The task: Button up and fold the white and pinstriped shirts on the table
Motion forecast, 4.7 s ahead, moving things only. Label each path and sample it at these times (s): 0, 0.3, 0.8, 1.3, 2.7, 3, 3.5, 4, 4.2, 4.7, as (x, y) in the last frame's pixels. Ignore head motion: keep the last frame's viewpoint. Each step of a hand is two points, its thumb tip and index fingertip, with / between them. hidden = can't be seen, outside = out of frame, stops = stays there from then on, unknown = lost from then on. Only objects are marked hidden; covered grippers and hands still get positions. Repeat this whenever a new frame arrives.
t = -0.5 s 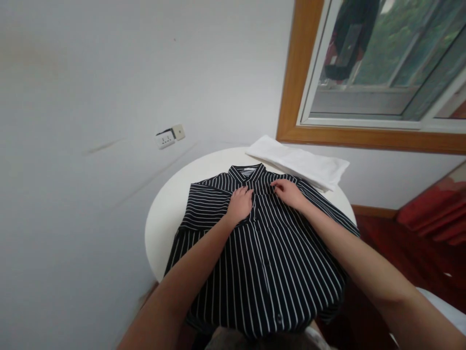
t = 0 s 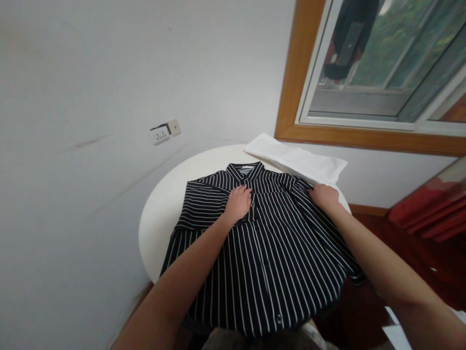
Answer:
left hand: (250, 196)/(252, 190) (249, 195)/(251, 190) (249, 195)/(251, 190) (250, 195)/(252, 190) (247, 194)/(243, 197) (250, 203)/(243, 201) (258, 207)/(246, 210) stops
right hand: (310, 191)/(317, 192) (312, 187)/(315, 190) (271, 174)/(274, 175) (293, 193)/(296, 197) (269, 184)/(268, 186) (295, 178)/(301, 181) (304, 180)/(303, 177) (274, 178)/(276, 178) (270, 178)/(274, 174) (269, 177)/(270, 172)

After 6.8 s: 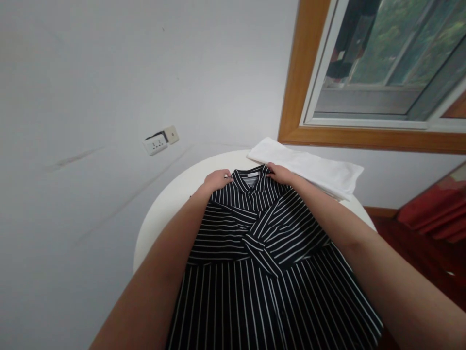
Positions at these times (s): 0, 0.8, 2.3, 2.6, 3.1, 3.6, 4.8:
black pinstriped shirt: (264, 270) (270, 287) (270, 281) (266, 272) (263, 266) (264, 258) (269, 266)
left hand: (233, 180)/(229, 179) (230, 237)/(223, 235) (229, 216)/(227, 204) (224, 204)/(222, 194) (219, 193)/(215, 185) (207, 180)/(204, 178) (229, 218)/(240, 210)
right hand: (267, 175)/(267, 170) (297, 229)/(295, 227) (295, 206)/(297, 193) (284, 196)/(287, 185) (284, 183)/(288, 180) (288, 163)/(286, 162) (286, 214)/(276, 208)

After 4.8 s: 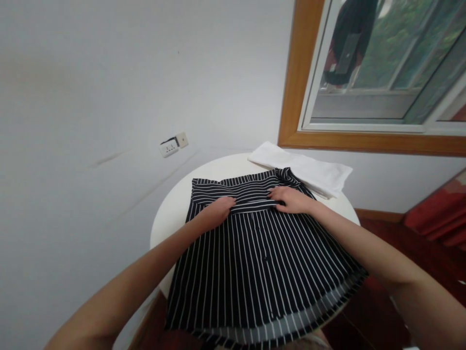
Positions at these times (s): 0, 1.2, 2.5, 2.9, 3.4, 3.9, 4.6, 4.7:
black pinstriped shirt: (258, 249) (261, 248) (257, 251) (258, 264) (258, 260) (255, 252) (247, 217) (247, 217)
left hand: (227, 209)/(237, 203) (197, 184)/(195, 183) (228, 208)/(229, 199) outside/(268, 313) (244, 251)/(246, 239) (209, 188)/(213, 180) (200, 166)/(201, 163) (202, 170)/(203, 165)
right hand: (275, 206)/(268, 202) (299, 165)/(295, 164) (283, 200)/(282, 194) outside/(284, 306) (289, 259)/(277, 241) (283, 183)/(281, 176) (273, 153)/(271, 151) (269, 160)/(266, 156)

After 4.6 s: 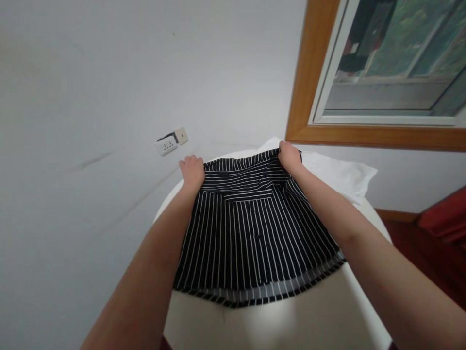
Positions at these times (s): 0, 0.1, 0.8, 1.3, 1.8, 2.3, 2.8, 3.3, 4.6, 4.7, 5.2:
black pinstriped shirt: (255, 226) (254, 225) (254, 221) (255, 210) (256, 206) (258, 205) (254, 196) (251, 194) (259, 228) stops
left hand: (200, 167)/(201, 164) (203, 171)/(203, 165) (247, 253)/(249, 224) (248, 211)/(243, 212) (242, 253)/(240, 233) (236, 227)/(239, 225) (224, 214)/(227, 212) (194, 202)/(198, 202) (216, 208)/(209, 199) (222, 210)/(216, 195) (245, 205)/(245, 198)
right hand: (284, 151)/(281, 149) (279, 159)/(275, 155) (273, 221)/(266, 207) (285, 248)/(273, 229) (292, 208)/(288, 206) (301, 244)/(296, 224) (319, 216)/(308, 208) (318, 181)/(311, 181) (302, 201)/(303, 201) (304, 202)/(302, 199) (285, 200)/(285, 194)

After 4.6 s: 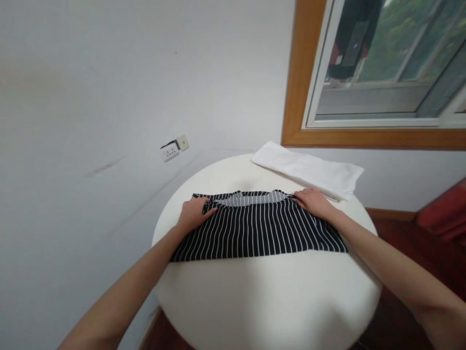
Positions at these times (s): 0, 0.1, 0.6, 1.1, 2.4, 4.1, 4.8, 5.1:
black pinstriped shirt: (256, 226) (258, 226) (257, 225) (256, 224) (256, 218) (328, 172) (315, 166) (317, 165)
left hand: (216, 208)/(210, 200) (222, 209)/(216, 196) (243, 203)/(242, 198) (232, 194)/(233, 185) (202, 198)/(199, 197) (259, 141)/(258, 144) (278, 162)/(275, 157) (282, 168)/(289, 160)
right hand: (295, 199)/(297, 199) (297, 200)/(295, 198) (279, 199)/(279, 193) (292, 194)/(288, 189) (281, 221)/(279, 207) (408, 134)/(409, 127) unknown

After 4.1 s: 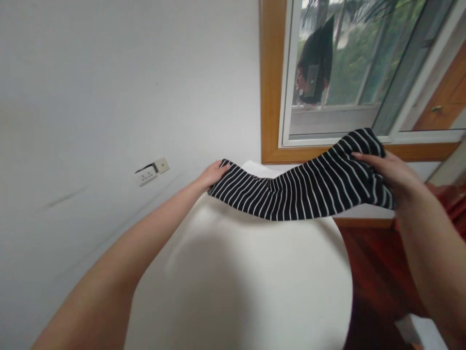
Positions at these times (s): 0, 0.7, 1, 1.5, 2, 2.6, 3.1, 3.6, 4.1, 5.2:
black pinstriped shirt: (295, 192) (291, 183) (291, 182) (291, 184) (293, 188) stops
left hand: (230, 165)/(231, 166) (256, 181)/(254, 176) (260, 187)/(265, 179) (262, 189)/(267, 184) (242, 230)/(234, 210) (233, 262)/(226, 241) stops

